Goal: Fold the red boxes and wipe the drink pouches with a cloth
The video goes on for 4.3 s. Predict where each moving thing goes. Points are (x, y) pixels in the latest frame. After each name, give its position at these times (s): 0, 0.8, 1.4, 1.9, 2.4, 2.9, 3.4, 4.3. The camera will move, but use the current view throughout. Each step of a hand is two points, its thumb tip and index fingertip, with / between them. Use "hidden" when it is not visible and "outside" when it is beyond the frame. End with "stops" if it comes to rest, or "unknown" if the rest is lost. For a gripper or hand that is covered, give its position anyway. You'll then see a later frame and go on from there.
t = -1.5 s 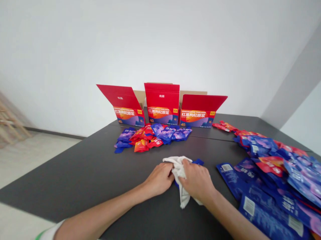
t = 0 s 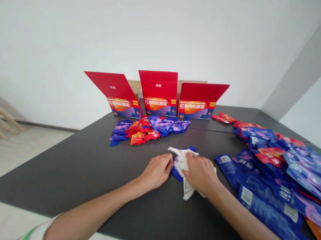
white cloth: (187, 171) (188, 169) (184, 175) (200, 161) (199, 161) (182, 170) (186, 166) (192, 160)
blue drink pouch: (182, 167) (182, 165) (185, 159) (179, 163) (177, 160) (175, 174) (176, 172) (179, 167)
left hand: (172, 165)/(172, 167) (172, 164)/(173, 166) (172, 164)/(173, 166) (171, 161)/(172, 155) (177, 172)/(185, 159) (172, 165)/(172, 167) (171, 167)/(171, 167) (170, 169)/(172, 168)
right hand: (187, 169)/(189, 161) (187, 167)/(190, 161) (185, 170)/(186, 163) (196, 153)/(198, 150) (197, 153)/(198, 149) (183, 165)/(185, 158) (185, 165)/(188, 159) (189, 161)/(192, 157)

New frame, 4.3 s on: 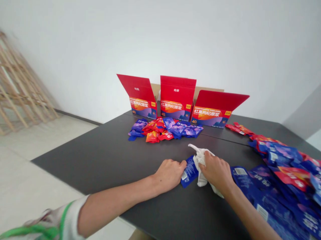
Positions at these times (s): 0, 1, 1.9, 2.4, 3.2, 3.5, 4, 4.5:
white cloth: (202, 167) (203, 166) (196, 167) (210, 168) (204, 171) (200, 178) (200, 183) (197, 181)
blue drink pouch: (190, 171) (191, 167) (189, 169) (179, 116) (189, 126) hidden hidden hidden
blue drink pouch: (244, 181) (244, 181) (244, 181) (244, 181) (244, 181) (244, 181) (237, 174) (186, 161)
left hand: (181, 172)/(182, 171) (183, 173)/(181, 176) (188, 174)/(185, 176) (170, 127)/(169, 126) (191, 130)/(190, 122) (247, 163)/(251, 148) (233, 177)/(233, 163) (186, 158)/(181, 159)
right hand: (199, 167)/(202, 163) (198, 167)/(201, 162) (197, 165)/(201, 160) (210, 162)/(213, 160) (206, 168)/(207, 163) (200, 174)/(201, 164) (204, 177)/(202, 166) (200, 178)/(197, 176)

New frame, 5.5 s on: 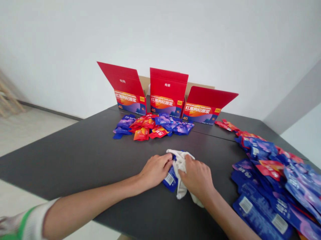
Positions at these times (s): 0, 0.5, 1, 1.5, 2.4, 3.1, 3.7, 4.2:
white cloth: (182, 173) (203, 164) (197, 168) (179, 178) (194, 171) (197, 166) (173, 181) (183, 171)
blue drink pouch: (172, 177) (180, 171) (168, 171) (168, 186) (181, 182) (175, 178) (173, 176) (172, 174)
left hand: (171, 163)/(170, 166) (175, 187)/(180, 176) (171, 174)/(166, 167) (169, 170)/(169, 175) (176, 171)/(171, 169) (169, 195)/(177, 166) (174, 189)/(177, 170) (174, 188)/(174, 168)
right hand: (183, 170)/(185, 164) (203, 156)/(205, 155) (196, 159)/(198, 156) (178, 176)/(181, 169) (194, 163)/(197, 161) (198, 158)/(200, 154) (178, 175)/(180, 166) (183, 169)/(186, 164)

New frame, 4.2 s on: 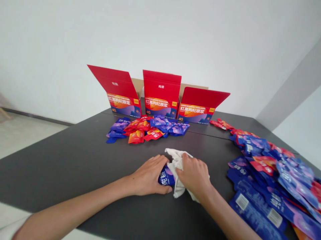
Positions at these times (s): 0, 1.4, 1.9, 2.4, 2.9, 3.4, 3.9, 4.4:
white cloth: (179, 171) (169, 181) (198, 163) (183, 179) (179, 190) (182, 198) (182, 196) (191, 175)
blue drink pouch: (167, 176) (159, 180) (129, 120) hidden hidden hidden hidden hidden
left hand: (170, 189)/(169, 169) (168, 191)/(169, 171) (136, 129)/(136, 123) (171, 137)/(173, 122) (249, 190)/(253, 167) (262, 187)/(253, 173) (252, 171)/(249, 168) (198, 156)/(198, 159)
right hand: (178, 170)/(182, 164) (174, 173)/(174, 164) (198, 155)/(198, 154) (186, 172)/(186, 164) (179, 176)/(180, 168) (179, 177)/(176, 169) (179, 178)/(175, 169) (192, 167)/(192, 162)

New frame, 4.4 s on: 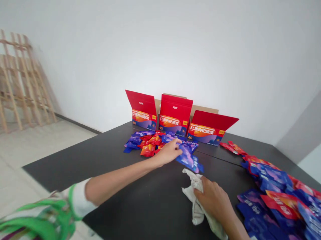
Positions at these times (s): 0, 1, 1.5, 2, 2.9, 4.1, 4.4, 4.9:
white cloth: (198, 199) (187, 185) (187, 184) (179, 193) (187, 185) (194, 181) (192, 180) (203, 186)
blue drink pouch: (188, 159) (178, 185) (178, 185) (183, 181) (178, 185) (181, 183) (181, 184) (178, 181)
left hand: (205, 177)/(205, 181) (173, 179)/(172, 182) (173, 179)/(173, 181) (173, 179)/(173, 181) (172, 179)/(174, 180) (174, 179)/(174, 181) (174, 179)/(174, 181) (172, 176)/(168, 181)
right hand: (198, 189)/(200, 184) (185, 184)/(188, 179) (186, 182)/(190, 178) (185, 184)/(188, 178) (187, 182)/(190, 176) (190, 181)/(193, 177) (190, 182)/(193, 177) (203, 178)/(207, 178)

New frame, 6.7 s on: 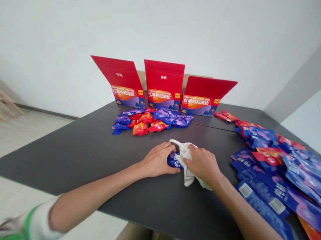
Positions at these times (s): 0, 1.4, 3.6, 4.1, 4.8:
white cloth: (187, 163) (200, 155) (194, 170) (187, 170) (177, 169)
blue drink pouch: (246, 159) (246, 159) (227, 148) (181, 141) (165, 174)
blue drink pouch: (262, 191) (262, 191) (242, 167) (195, 138) (193, 135)
left hand: (179, 172)/(177, 155) (178, 171)/(176, 155) (232, 146)/(227, 145) (182, 134)/(179, 133) (168, 155)/(167, 158)
right hand: (187, 158)/(190, 153) (199, 151)/(202, 149) (188, 158)/(190, 151) unknown

